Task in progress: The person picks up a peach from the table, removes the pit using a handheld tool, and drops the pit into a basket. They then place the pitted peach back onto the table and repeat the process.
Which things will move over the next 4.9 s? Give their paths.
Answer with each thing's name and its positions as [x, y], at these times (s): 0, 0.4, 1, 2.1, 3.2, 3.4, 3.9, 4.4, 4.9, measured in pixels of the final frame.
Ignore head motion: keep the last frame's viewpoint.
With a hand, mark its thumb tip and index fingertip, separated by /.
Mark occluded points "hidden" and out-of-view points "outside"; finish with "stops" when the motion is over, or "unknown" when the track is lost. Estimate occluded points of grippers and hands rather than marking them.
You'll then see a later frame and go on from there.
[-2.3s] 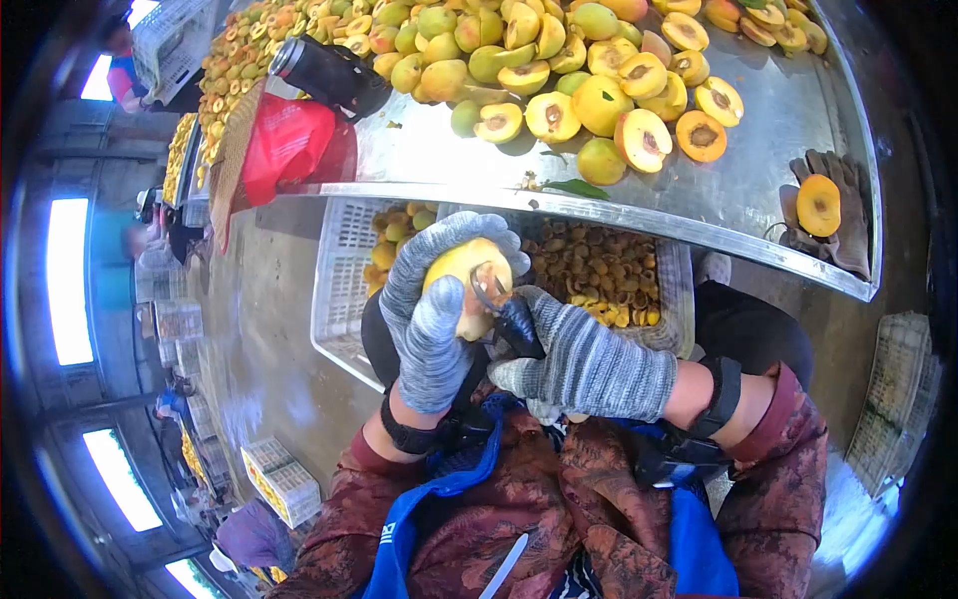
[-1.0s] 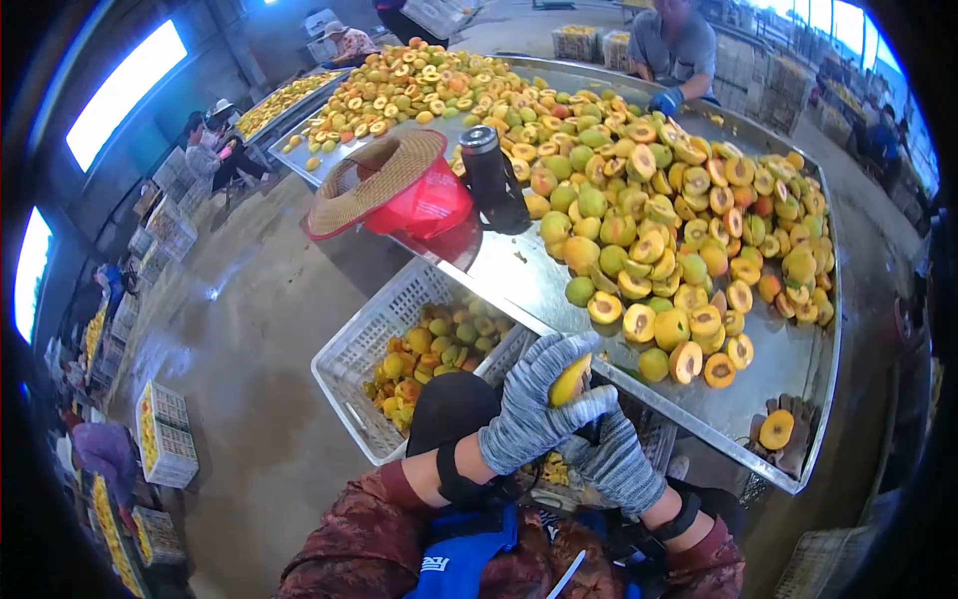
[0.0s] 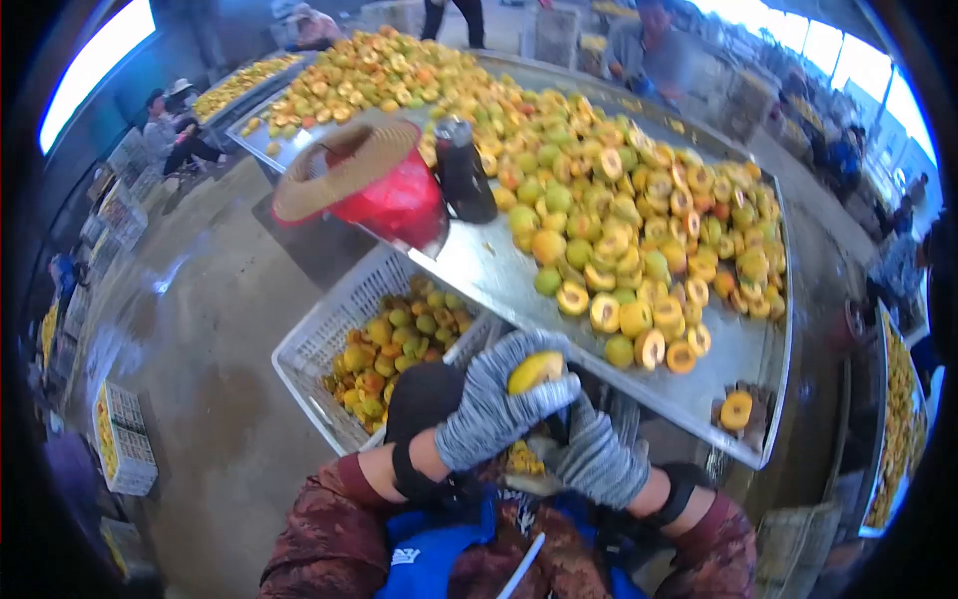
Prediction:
black-handled pitting tool: [555, 421] [563, 414] [591, 368] [624, 314] [631, 301] [603, 329] [580, 326] [570, 336] [567, 346]
large yellow-green peach half: [536, 373] [550, 366] [590, 318] [572, 293] [581, 307] [568, 302] [572, 302] [570, 307] [570, 316]
left hand: [568, 391]/[561, 355] [573, 380]/[572, 345] [608, 321]/[608, 306] [567, 265]/[580, 266] [579, 286]/[580, 280] [575, 288]/[576, 278] [567, 279]/[580, 272] [567, 281]/[577, 280] [570, 295]/[577, 292]
right hand: [528, 443]/[546, 390] [534, 441]/[553, 393] [574, 385]/[589, 352] [595, 321]/[605, 313] [606, 304]/[621, 297] [581, 329]/[599, 320] [568, 340]/[585, 322] [560, 348]/[576, 325] [554, 359]/[566, 339]

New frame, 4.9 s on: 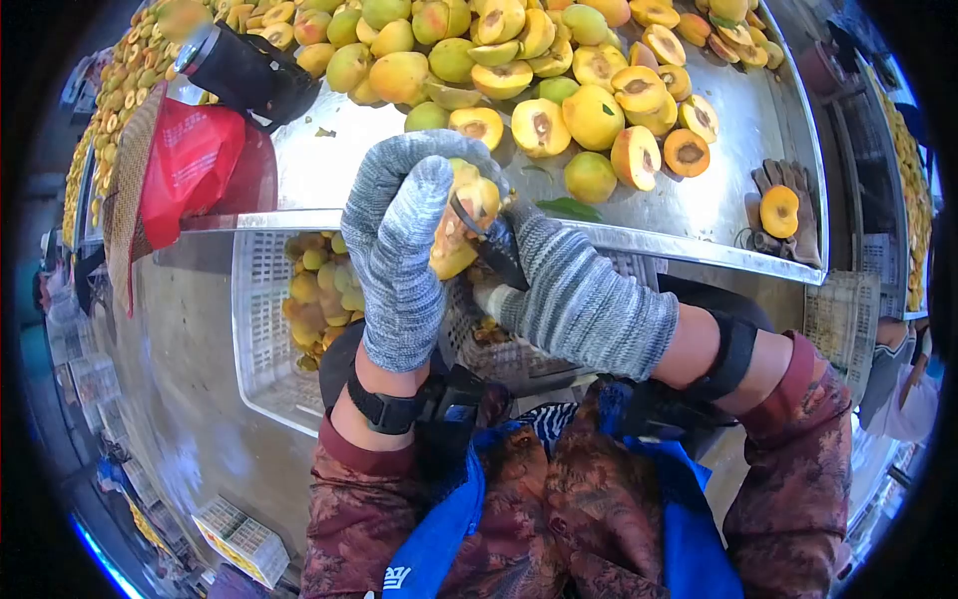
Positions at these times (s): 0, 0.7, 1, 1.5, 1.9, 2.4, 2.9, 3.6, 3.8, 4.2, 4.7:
black-handled pitting tool: [497, 249] [523, 277] [534, 274] [550, 284] [562, 285] [569, 290] [557, 288] [541, 281] [533, 273] [540, 275] [556, 290]
large yellow-green peach half: [463, 217] [457, 224] [472, 224] [509, 224] [518, 236] [533, 242] [528, 225] [532, 229] [541, 224] [547, 239] [553, 233]
left hand: [436, 177]/[455, 154] [486, 209]/[478, 172] [493, 211]/[491, 168] [525, 207]/[531, 191] [546, 226]/[542, 192] [563, 235]/[563, 213] [545, 211]/[552, 193] [547, 213]/[547, 193] [545, 198]/[552, 199] [566, 221]/[563, 197] [569, 215]/[573, 197]
right hand: [485, 289]/[490, 233] [508, 340]/[500, 255] [518, 331]/[519, 241] [536, 336]/[533, 254] [552, 319]/[553, 248] [564, 325]/[566, 253] [539, 342]/[535, 273] [524, 312]/[528, 251] [524, 318]/[530, 261] [527, 325]/[536, 262] [554, 345]/[552, 293]

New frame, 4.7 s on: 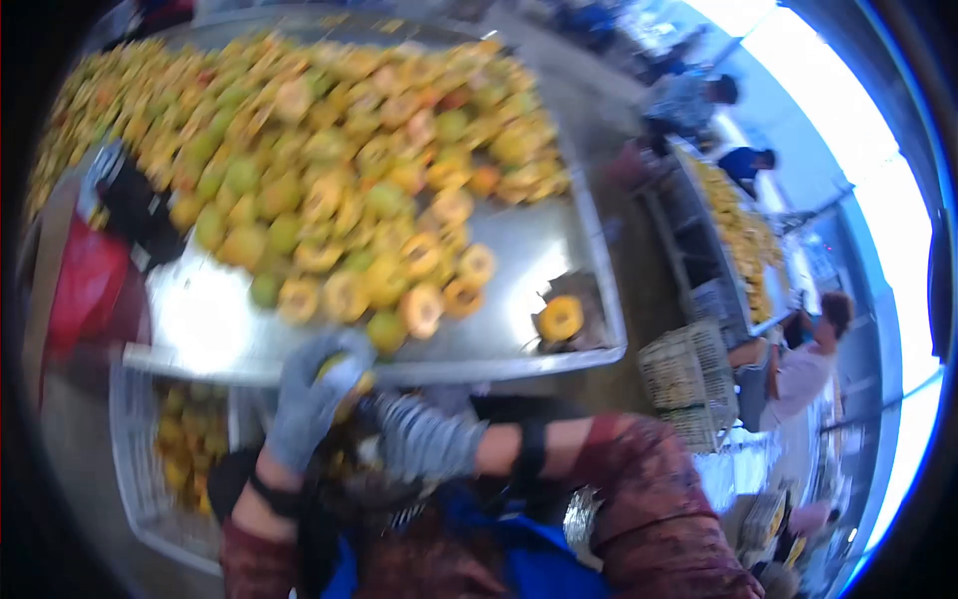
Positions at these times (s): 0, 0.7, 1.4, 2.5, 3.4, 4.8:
black-handled pitting tool: [364, 418] [376, 403] [371, 422] [368, 412] [368, 405] [395, 392]
large yellow-green peach half: [346, 379] [339, 378] [343, 390] [346, 376] [333, 363] hidden
left hand: [353, 367]/[358, 354] [361, 366]/[370, 352] [368, 385]/[377, 367] [366, 365]/[378, 356] [332, 338]/[342, 319] [360, 306]/[352, 276]
right hand: [369, 456]/[362, 420] [357, 447]/[360, 418] [361, 466]/[365, 449] [355, 451]/[367, 446] [359, 424]/[355, 383] [412, 418]/[405, 390]

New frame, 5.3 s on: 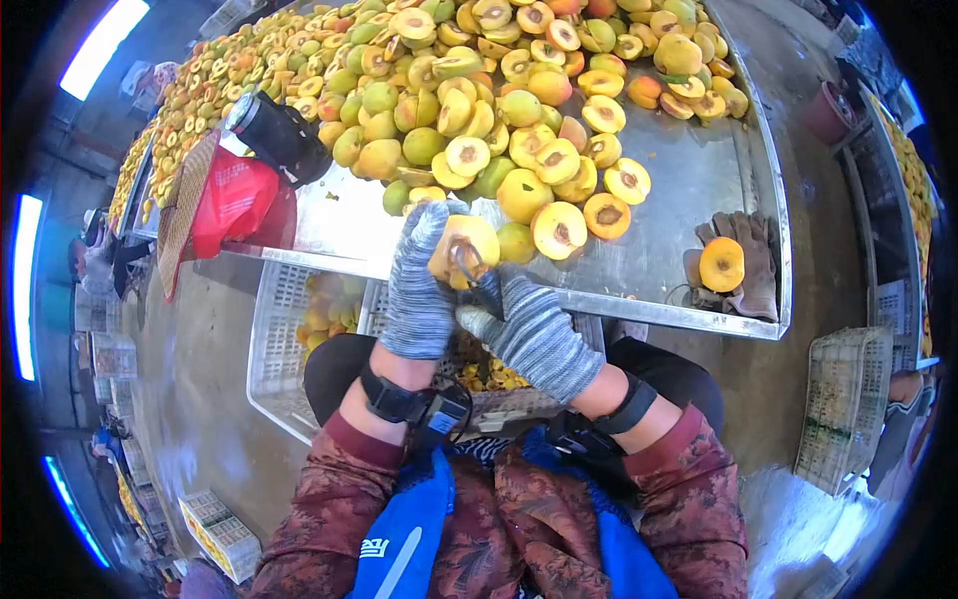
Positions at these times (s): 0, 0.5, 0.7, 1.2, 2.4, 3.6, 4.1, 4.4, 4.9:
black-handled pitting tool: [484, 289] [479, 289] [480, 295] [475, 327] [471, 338] [470, 340] [469, 349] [490, 357] [476, 344]
yellow peach half: [463, 250] [453, 269] [455, 276] [460, 296] [456, 301] [467, 288] [406, 274] hidden hidden
left hand: [438, 219]/[453, 208] [426, 235]/[455, 225] [466, 256]/[460, 232] [457, 275]/[453, 248] [484, 294]/[487, 284] [454, 252]/[481, 259] [406, 266]/[393, 241] [289, 252]/[287, 239] [430, 216]/[414, 192]
right hand: [459, 313]/[485, 285] [470, 315]/[485, 260] [471, 326]/[475, 276] [460, 352]/[473, 308] [453, 373]/[472, 316] [455, 363]/[463, 341] [485, 352]/[479, 337] [508, 354]/[504, 342] [486, 361]/[486, 332]

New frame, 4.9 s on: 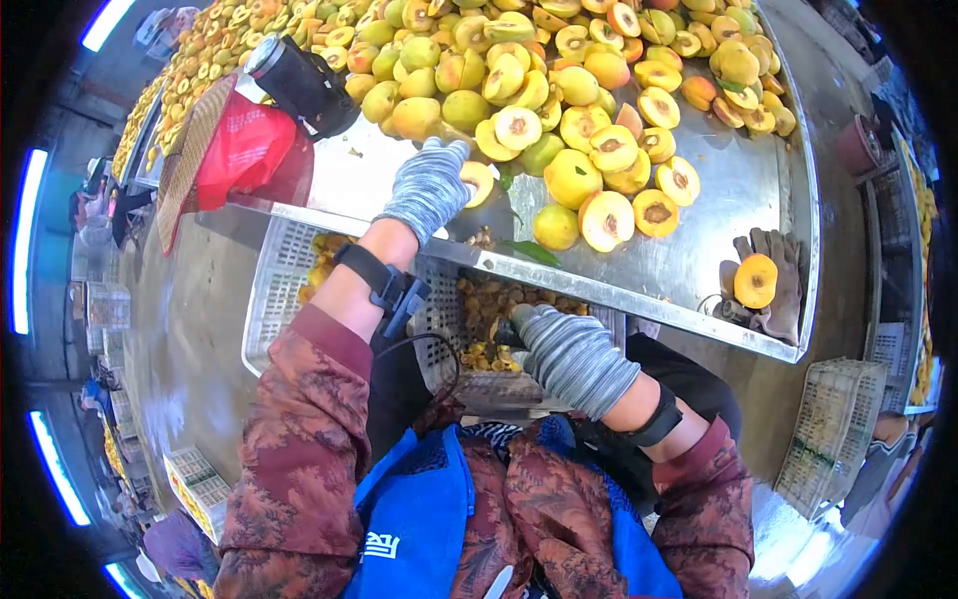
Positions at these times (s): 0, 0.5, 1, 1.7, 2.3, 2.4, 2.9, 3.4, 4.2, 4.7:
black-handled pitting tool: [509, 332] [537, 275] [527, 284] [516, 324] [513, 330] [512, 330] [511, 332] [521, 342] [491, 327] [515, 355]
yellow peach half: [473, 183] [494, 219] [493, 254] [514, 288] [510, 284] [512, 284] [510, 284] [516, 298] [461, 277] hidden
left hand: [469, 187]/[454, 158] [498, 219]/[511, 178] [488, 222]/[502, 207] [496, 260]/[505, 250] [542, 268]/[547, 270] [548, 269]/[550, 266] [554, 275]/[556, 268] [526, 248]/[547, 272] [427, 241]/[472, 243] [337, 236]/[326, 207]
right hand: [518, 352]/[521, 321] [508, 298]/[546, 262] [507, 310]/[531, 276] [493, 356]/[517, 296] [485, 367]/[506, 299] [485, 368]/[497, 310] [482, 373]/[487, 337] [504, 387]/[510, 395] [514, 331]/[506, 311] [538, 349]/[533, 334]

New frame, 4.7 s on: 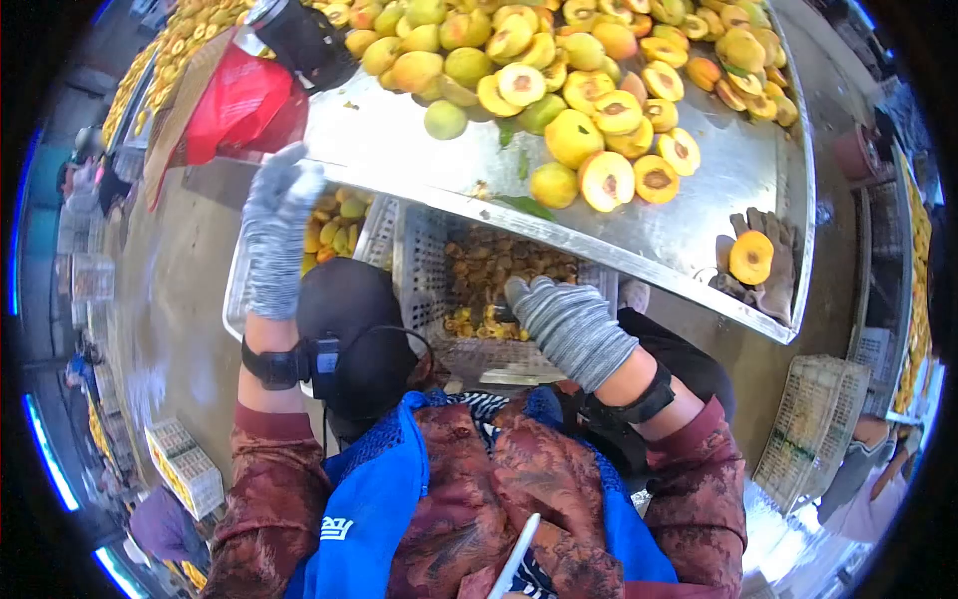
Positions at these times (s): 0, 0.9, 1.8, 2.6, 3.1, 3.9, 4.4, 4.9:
black-handled pitting tool: [507, 311] [541, 247] [508, 260] [509, 279] [509, 276] [514, 293] [508, 286] [513, 297]
small yellow-green peach half: [554, 184] [480, 174] [488, 229] [502, 243] [516, 237] [511, 245] [493, 234] [356, 206]
left hand: [330, 175]/[320, 147] [498, 179]/[501, 141] [517, 201]/[516, 209] [522, 228]/[540, 197] [530, 208]/[549, 188] [534, 252]/[571, 218] [509, 205]/[516, 187] [346, 174]/[360, 168]
right hand: [532, 307]/[527, 291] [521, 282]/[535, 242] [496, 293]/[519, 221] [489, 309]/[513, 240] [481, 312]/[508, 245] [484, 333]/[489, 311] [481, 323]/[481, 290] [542, 299]/[536, 286]

